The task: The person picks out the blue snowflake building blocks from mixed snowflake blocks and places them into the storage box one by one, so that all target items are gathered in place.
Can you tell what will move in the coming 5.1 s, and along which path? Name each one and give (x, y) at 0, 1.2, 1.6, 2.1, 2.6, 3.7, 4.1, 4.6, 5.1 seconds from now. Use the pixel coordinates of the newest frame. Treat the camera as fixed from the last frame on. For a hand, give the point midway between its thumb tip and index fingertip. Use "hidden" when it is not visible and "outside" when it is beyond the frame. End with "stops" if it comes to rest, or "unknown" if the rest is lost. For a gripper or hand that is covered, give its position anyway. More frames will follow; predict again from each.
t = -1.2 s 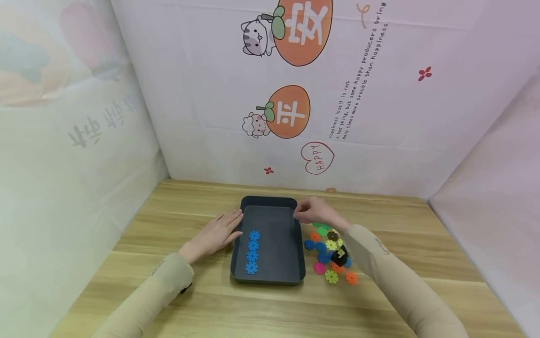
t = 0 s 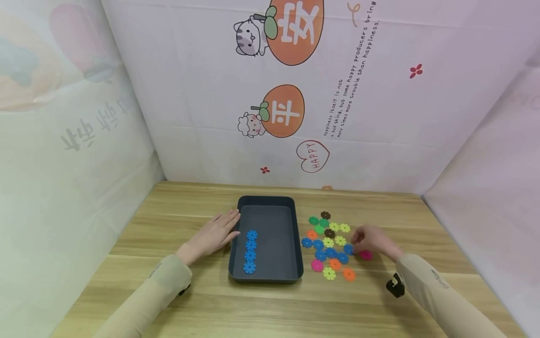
blue snowflake block: (348, 250) (347, 246) (340, 238) (310, 217) (279, 212) (252, 224) stops
right hand: (359, 249) (357, 246) (347, 235) (318, 215) (288, 209) (260, 220) stops

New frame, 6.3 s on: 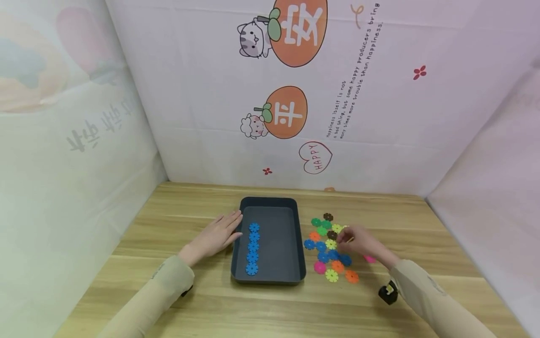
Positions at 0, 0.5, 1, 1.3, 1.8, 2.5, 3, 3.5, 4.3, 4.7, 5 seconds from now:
blue snowflake block: (345, 260) (345, 260) (344, 259) (345, 259) (346, 256) (314, 244) (287, 246) (275, 261) (273, 267) stops
right hand: (343, 247) (354, 260) (352, 262) (353, 262) (355, 254) (323, 240) (296, 242) (283, 256) (282, 262) (284, 257) (299, 247)

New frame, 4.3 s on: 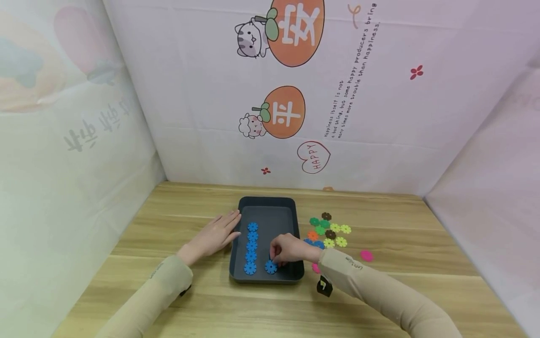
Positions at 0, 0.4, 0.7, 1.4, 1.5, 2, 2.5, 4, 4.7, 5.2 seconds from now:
blue snowflake block: (331, 254) (331, 254) (331, 254) (331, 254) (331, 254) (329, 253) (329, 253) (331, 250) (302, 236) (280, 240)
right hand: (279, 262) (282, 256) (296, 247) (336, 250) (339, 252) (338, 255) (338, 255) (339, 247) (311, 234) (289, 237)

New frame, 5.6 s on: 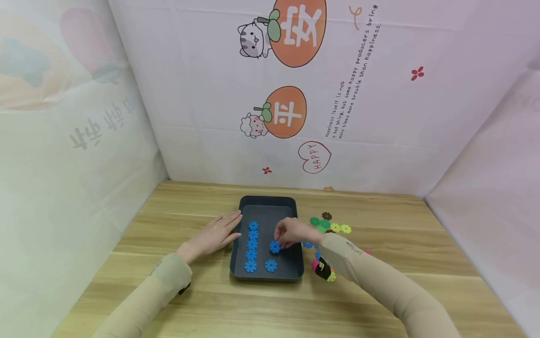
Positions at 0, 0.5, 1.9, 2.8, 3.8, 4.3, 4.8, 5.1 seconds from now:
blue snowflake block: (319, 255) (319, 255) (319, 255) (319, 255) (321, 255) (322, 252) (313, 237) (302, 228)
right hand: (283, 243) (281, 247) (283, 242) (326, 247) (329, 257) (331, 250) (321, 233) (312, 225)

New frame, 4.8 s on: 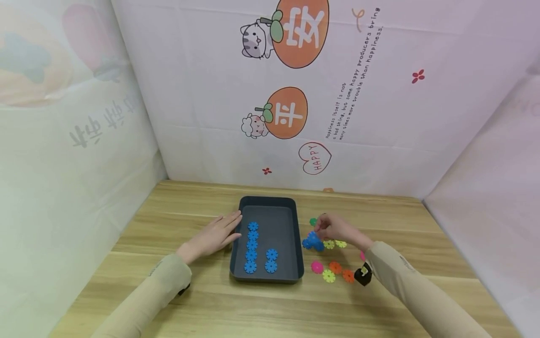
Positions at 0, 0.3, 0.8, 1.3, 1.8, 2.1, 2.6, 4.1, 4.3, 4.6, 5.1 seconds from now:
blue snowflake block: (313, 238) (303, 229) (284, 231) (275, 240) (274, 241) stops
right hand: (321, 234) (312, 226) (293, 229) (283, 236) (281, 237) (280, 238) (279, 238) (311, 234) (318, 239) (326, 244) (326, 248)

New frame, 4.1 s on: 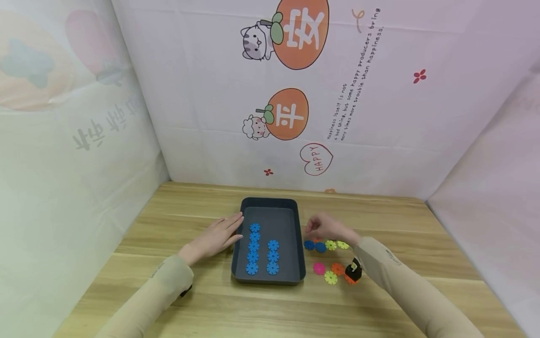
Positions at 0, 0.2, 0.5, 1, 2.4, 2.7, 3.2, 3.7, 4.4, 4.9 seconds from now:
blue snowflake block: (321, 247) (321, 247) (321, 247) (320, 247) (320, 247) (320, 247) (320, 241) (309, 223) (283, 223) (275, 232)
right hand: (313, 235) (320, 240) (328, 245) (328, 249) (327, 249) (330, 246) (328, 237) (317, 220) (291, 219) (282, 226)

